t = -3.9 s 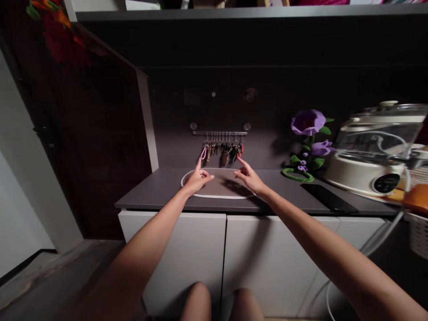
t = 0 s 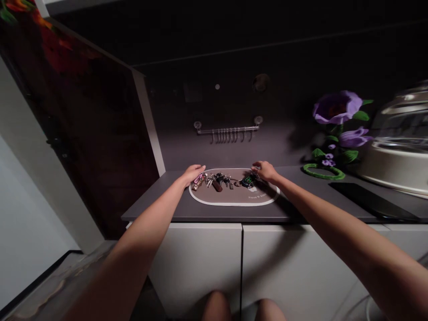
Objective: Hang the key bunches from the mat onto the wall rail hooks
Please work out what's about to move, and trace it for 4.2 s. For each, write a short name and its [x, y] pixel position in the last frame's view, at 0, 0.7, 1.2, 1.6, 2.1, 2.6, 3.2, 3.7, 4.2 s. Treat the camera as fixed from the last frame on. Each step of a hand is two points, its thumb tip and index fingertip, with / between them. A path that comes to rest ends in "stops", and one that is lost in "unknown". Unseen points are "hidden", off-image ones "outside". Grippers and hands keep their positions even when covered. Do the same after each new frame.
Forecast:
key bunch with pink loop strap: [196, 184] [196, 184] [196, 184] [196, 184] [196, 179] [197, 181] [198, 180] [201, 172] [203, 169]
left hand: [208, 166]/[205, 167] [204, 165]/[206, 185] [207, 161]/[206, 180] [203, 157]/[201, 162] [200, 169]/[201, 170] [203, 174]/[201, 175] [201, 171]/[202, 173] [202, 165]/[203, 167] [202, 162]/[205, 163]
right hand: [252, 168]/[252, 167] [257, 162]/[255, 184] [240, 164]/[242, 186] [215, 160]/[214, 164] [209, 166]/[208, 167] [208, 169]/[207, 170] [208, 169]/[207, 170] [206, 169]/[206, 168] [208, 164]/[207, 164]

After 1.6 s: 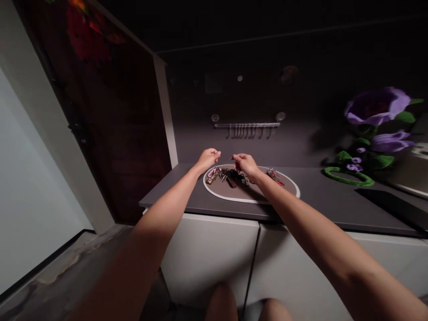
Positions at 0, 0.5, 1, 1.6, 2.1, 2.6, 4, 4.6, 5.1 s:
key bunch with pink loop strap: [209, 175] [211, 173] [211, 176] [212, 175] [217, 167] [220, 164] [223, 161] [225, 142] [225, 145]
left hand: [221, 152]/[219, 157] [215, 164]/[215, 165] [217, 169]/[215, 170] [215, 166]/[217, 168] [218, 160]/[219, 162] [219, 157]/[221, 158] [217, 158]/[218, 162] stops
right hand: [233, 155]/[231, 160] [225, 161]/[223, 162] [224, 164]/[222, 165] [223, 164]/[222, 166] [222, 164]/[221, 164] [224, 159]/[223, 159] [230, 147]/[231, 150] [233, 132]/[233, 133] [232, 137]/[231, 137]

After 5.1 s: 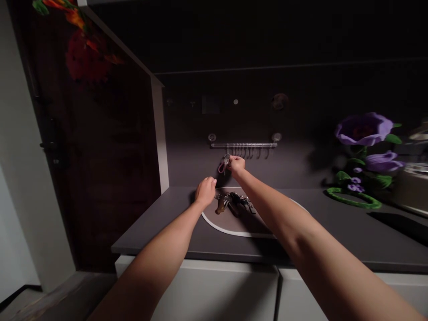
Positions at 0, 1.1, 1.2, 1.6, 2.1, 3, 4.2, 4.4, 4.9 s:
key bunch with tan strap: [220, 206] [220, 206] [220, 206] [220, 206] [220, 206] [227, 210] [228, 200] stops
left hand: [215, 180]/[215, 185] [215, 184]/[218, 187] [216, 185]/[218, 187] [218, 189]/[221, 190] [220, 192]/[221, 197] [223, 193]/[221, 195] [220, 178]/[216, 181] [221, 179]/[217, 182] [225, 183]/[223, 181]
right hand: [230, 156]/[229, 157] [231, 164]/[230, 161] [232, 166]/[230, 164] [231, 181]/[229, 180] [231, 184]/[228, 184] [230, 184]/[227, 185] [223, 184]/[222, 184] [224, 183]/[223, 183] [228, 178]/[227, 181]

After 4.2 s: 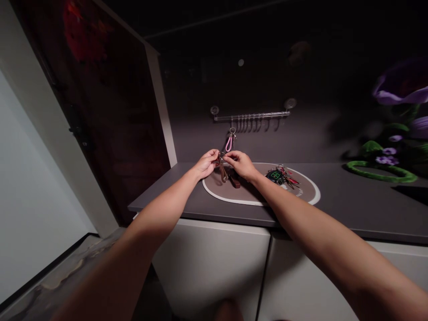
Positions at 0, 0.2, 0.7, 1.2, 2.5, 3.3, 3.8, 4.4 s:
key bunch with tan strap: [223, 169] [223, 168] [225, 168] [225, 167] [232, 139] [236, 142] stops
left hand: [221, 151]/[218, 155] [222, 152]/[218, 155] [225, 155]/[225, 154] [226, 154]/[226, 154] [223, 157]/[224, 163] [223, 157]/[224, 163] [222, 157]/[223, 161] [230, 155]/[232, 155]
right hand: [225, 157]/[224, 158] [225, 156]/[225, 157] [229, 151]/[229, 154] [228, 152]/[229, 154] [240, 126]/[239, 126] [240, 131]/[240, 133] [240, 132]/[241, 134] [239, 146]/[239, 142]

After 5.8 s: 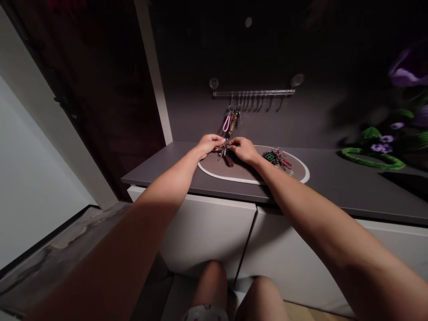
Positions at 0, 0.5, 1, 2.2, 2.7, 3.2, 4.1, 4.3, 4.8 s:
small bunch of silver keys: [224, 149] [225, 143] [226, 143] [244, 125] [243, 118] [242, 112] [242, 117] stops
right hand: [232, 147]/[228, 146] [228, 141]/[226, 139] [228, 139]/[228, 139] [245, 119]/[247, 122] unknown

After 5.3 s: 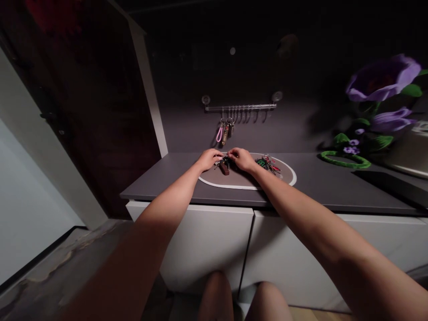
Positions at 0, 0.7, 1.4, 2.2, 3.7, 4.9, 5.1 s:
small bunch of dark keys: [220, 162] [219, 162] [221, 154] [223, 152] [237, 126] stops
left hand: [221, 158]/[224, 157] [220, 154]/[221, 156] [221, 145]/[221, 147] [223, 145]/[224, 145] [224, 151]/[227, 155] [221, 151]/[224, 154] [220, 150]/[223, 153]
right hand: [229, 156]/[227, 156] [226, 158]/[224, 158] [223, 149]/[222, 150] [225, 147]/[225, 149] [240, 115]/[238, 117] unknown

